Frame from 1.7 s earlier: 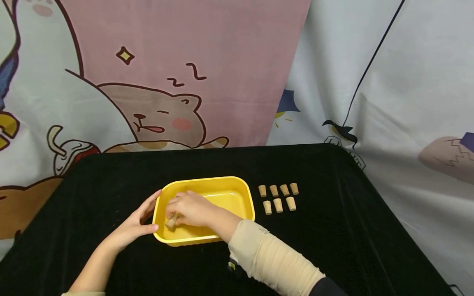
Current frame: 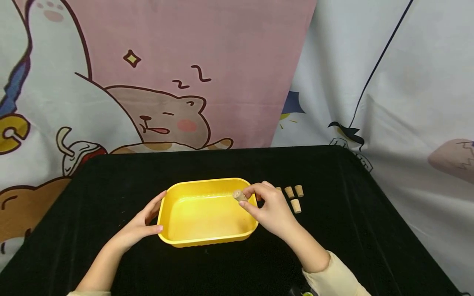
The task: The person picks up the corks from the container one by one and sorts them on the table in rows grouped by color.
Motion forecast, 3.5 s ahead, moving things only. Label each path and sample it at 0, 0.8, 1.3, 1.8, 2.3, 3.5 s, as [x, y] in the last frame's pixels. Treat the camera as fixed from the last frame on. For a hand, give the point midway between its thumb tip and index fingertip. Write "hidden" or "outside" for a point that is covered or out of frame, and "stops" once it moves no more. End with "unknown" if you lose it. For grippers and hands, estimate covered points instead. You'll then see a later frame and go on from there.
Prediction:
light tan cork: [239, 196] [286, 194] [301, 195] [306, 198] [307, 202] [306, 203]
right hand: [247, 202] [294, 200] [309, 200] [314, 201] stops

